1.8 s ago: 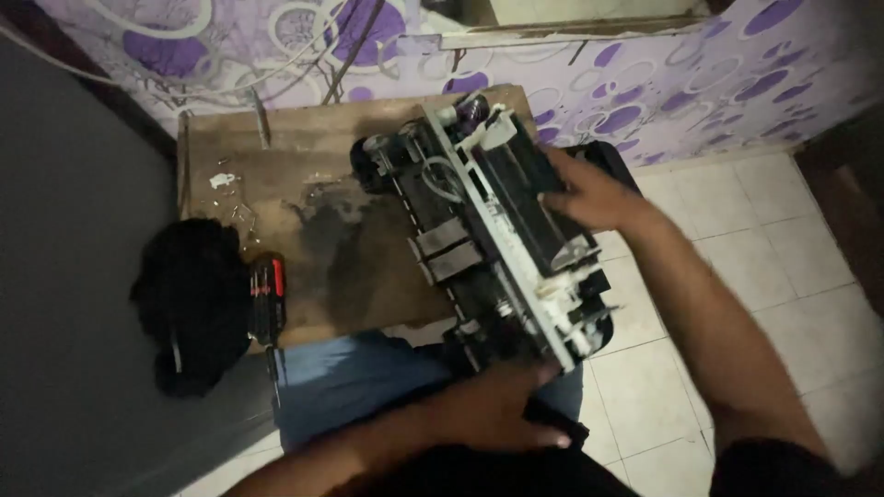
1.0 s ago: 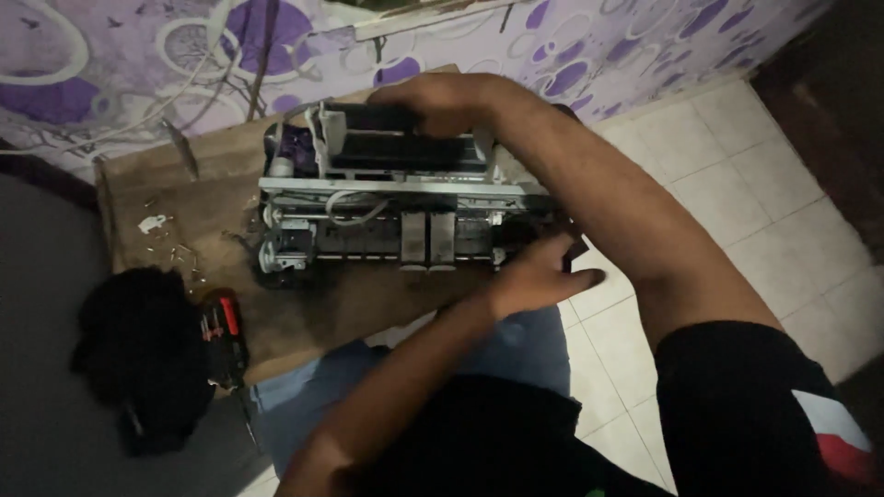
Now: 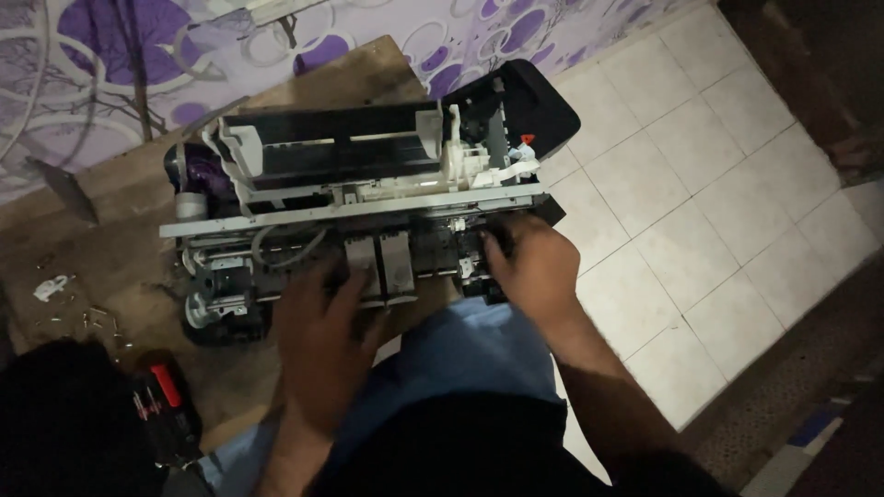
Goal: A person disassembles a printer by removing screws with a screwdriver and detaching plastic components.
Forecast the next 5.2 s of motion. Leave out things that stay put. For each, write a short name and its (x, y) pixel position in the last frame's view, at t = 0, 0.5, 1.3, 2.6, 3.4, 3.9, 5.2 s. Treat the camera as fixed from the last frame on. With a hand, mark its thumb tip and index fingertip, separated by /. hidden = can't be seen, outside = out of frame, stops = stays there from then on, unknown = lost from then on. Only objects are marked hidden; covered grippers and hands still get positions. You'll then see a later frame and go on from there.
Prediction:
opened printer chassis: (362, 211) (362, 211) (362, 211) (363, 207) (363, 193) (343, 199) (322, 175)
black and red multi-bit screwdriver: (166, 411) (166, 411) (166, 411) (166, 411) (146, 394) (177, 415) (520, 306)
left hand: (378, 316)/(363, 270) (415, 303)/(352, 251) (416, 299)/(354, 243) (110, 408)/(52, 432) (193, 419)/(113, 419) (212, 441)/(160, 409) (381, 150)/(386, 151)
right hand: (487, 239)/(495, 226) (438, 288)/(436, 276) (433, 336)/(437, 314) (532, 246)/(563, 208) (508, 225)/(535, 183) (517, 251)/(550, 201) (538, 279)/(487, 260)

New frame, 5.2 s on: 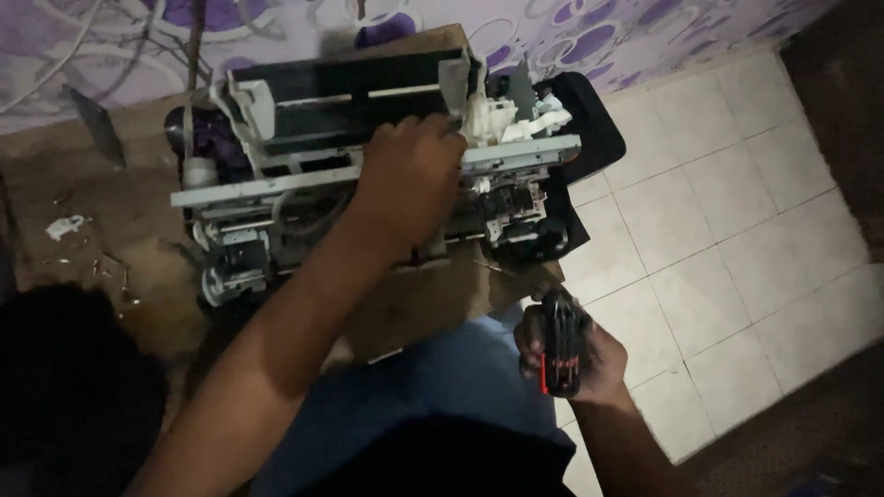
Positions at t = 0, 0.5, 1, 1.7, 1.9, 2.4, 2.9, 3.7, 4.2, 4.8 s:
opened printer chassis: (383, 174) (388, 189) (393, 195) (376, 196) (374, 196) (374, 196) (374, 197) (380, 202) (373, 195) (383, 195)
black and red multi-bit screwdriver: (559, 345) (546, 352) (517, 345) (504, 330) (502, 325) (502, 324) (510, 318) (496, 296) (490, 277) (516, 283)
left hand: (448, 157)/(453, 159) (450, 183)/(454, 187) (463, 209)/(466, 181) (457, 188)/(474, 174) (460, 189)/(471, 177) (463, 189)/(470, 178) (463, 187)/(470, 179) (462, 186)/(466, 175) (452, 170)/(464, 168) (542, 283)/(501, 273)
right hand: (591, 325)/(536, 292) (560, 351)/(532, 289) (519, 313)/(515, 267) (503, 301)/(503, 254) (503, 295)/(504, 248) (503, 292)/(502, 247) (488, 295)/(499, 246) (480, 295)/(487, 255) (470, 286)/(495, 241) (515, 293)/(544, 236)

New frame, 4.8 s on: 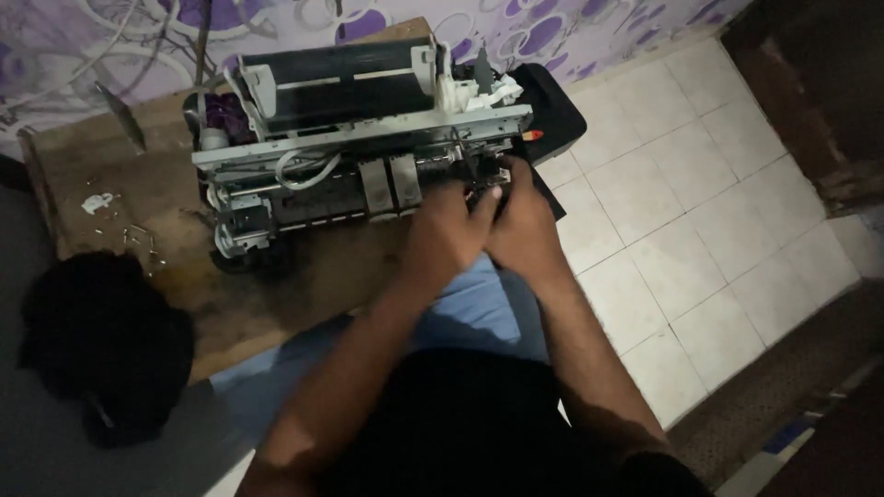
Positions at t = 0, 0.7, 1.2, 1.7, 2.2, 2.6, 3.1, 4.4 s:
black and red multi-bit screwdriver: (483, 202) (495, 242) (491, 212) (485, 212) (483, 210) (477, 209) (495, 196) (508, 211)
left hand: (504, 201)/(473, 204) (509, 184)/(479, 197) (426, 138)/(432, 116) (418, 136)/(430, 126) (417, 139)/(429, 124) (414, 131)/(426, 122) (419, 129)/(428, 122) (476, 154)/(481, 161)
right hand: (482, 205)/(501, 161) (494, 219)/(485, 215) (490, 211)/(486, 207) (478, 213)/(475, 209) (474, 217)/(469, 205) (467, 225)/(482, 184) (491, 222)/(516, 198) (505, 230)/(514, 192)

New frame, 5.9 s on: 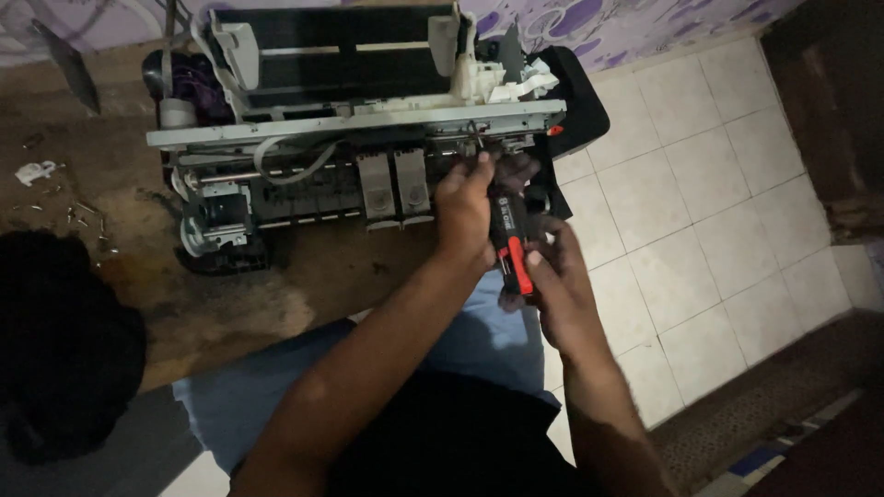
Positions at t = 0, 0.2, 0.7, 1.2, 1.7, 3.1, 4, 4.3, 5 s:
left hand: (491, 152)/(498, 154) (495, 141)/(506, 145) (504, 138)/(511, 140) (481, 150)/(489, 148) (488, 147)/(496, 143) (497, 133)/(509, 130) (487, 148)/(490, 148) (485, 139)/(497, 138) (517, 198)/(497, 165)
right hand: (530, 251)/(528, 223) (515, 256)/(537, 214) (534, 252)/(517, 227) (519, 262)/(516, 223) (506, 258)/(549, 201) (535, 241)/(516, 218) (511, 251)/(537, 212) (532, 246)/(520, 209) (513, 248)/(507, 228)

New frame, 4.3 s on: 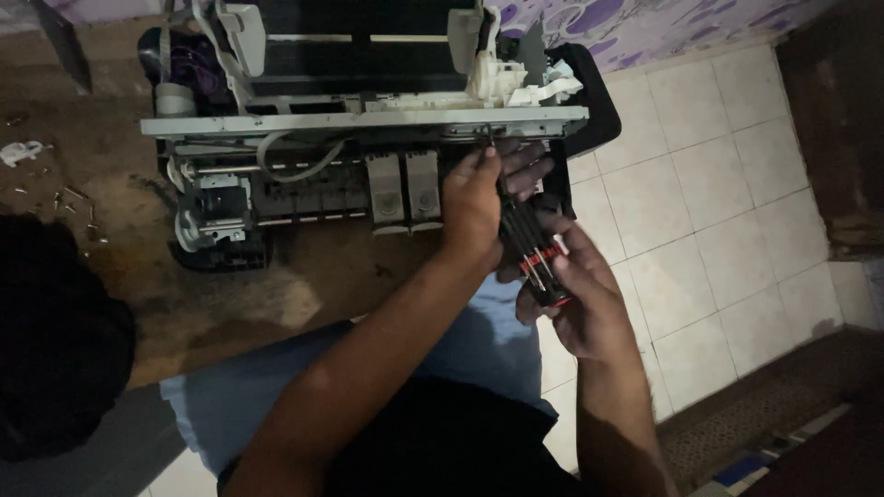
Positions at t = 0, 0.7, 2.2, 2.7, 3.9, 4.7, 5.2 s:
black and red multi-bit screwdriver: (532, 254) (539, 255) (524, 323) (538, 286) (510, 281) (508, 268) (506, 264)
left hand: (502, 141)/(515, 141) (535, 208)/(515, 170) (464, 110)/(483, 99) (460, 117)/(483, 98) (459, 113)/(479, 106) (462, 110)/(480, 101) (459, 113)/(483, 99)
right hand: (550, 262)/(537, 218) (526, 259)/(521, 237) (506, 308)/(504, 307) (540, 233)/(529, 222) (498, 265)/(503, 212) (494, 255)/(510, 185) (493, 250)/(507, 180)

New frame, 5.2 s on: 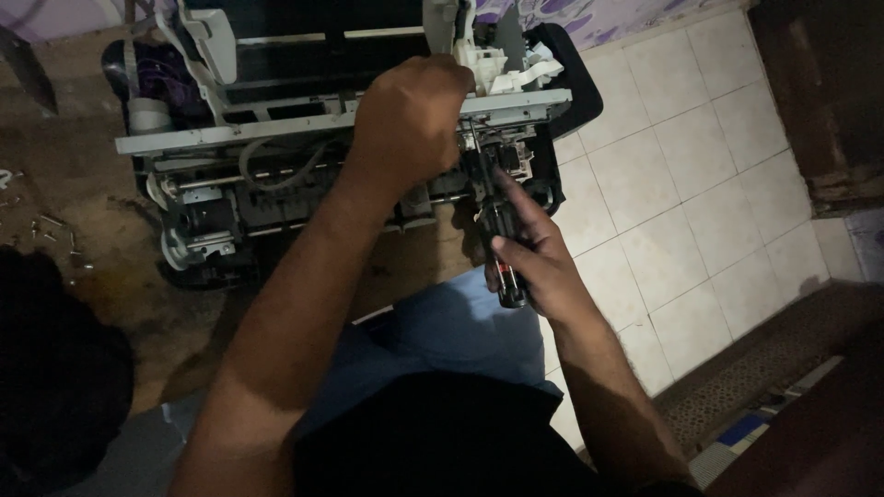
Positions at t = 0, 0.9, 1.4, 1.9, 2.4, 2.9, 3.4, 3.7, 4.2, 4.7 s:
opened printer chassis: (351, 127) (352, 128) (351, 129) (352, 128) (351, 130) (352, 130) (353, 130) (378, 115) stops
black and red multi-bit screwdriver: (504, 254) (501, 250) (502, 248) (505, 245) (510, 224) (521, 216) (515, 210) (530, 199) (513, 214) (516, 224)
left hand: (443, 105)/(467, 89) (449, 103)/(464, 92) (448, 100)/(464, 91) (447, 107)/(463, 90) (438, 113)/(457, 99) (442, 107)/(460, 97) (443, 111)/(462, 98) (476, 115)/(475, 85) stops
right hand: (489, 241)/(497, 169) (489, 235)/(495, 170) (490, 235)/(497, 166) (508, 223)/(495, 173) (490, 233)/(509, 206) (513, 230)/(520, 178) (491, 232)/(530, 200) (505, 205)/(524, 215) (487, 230)/(530, 194) (489, 231)/(523, 191)

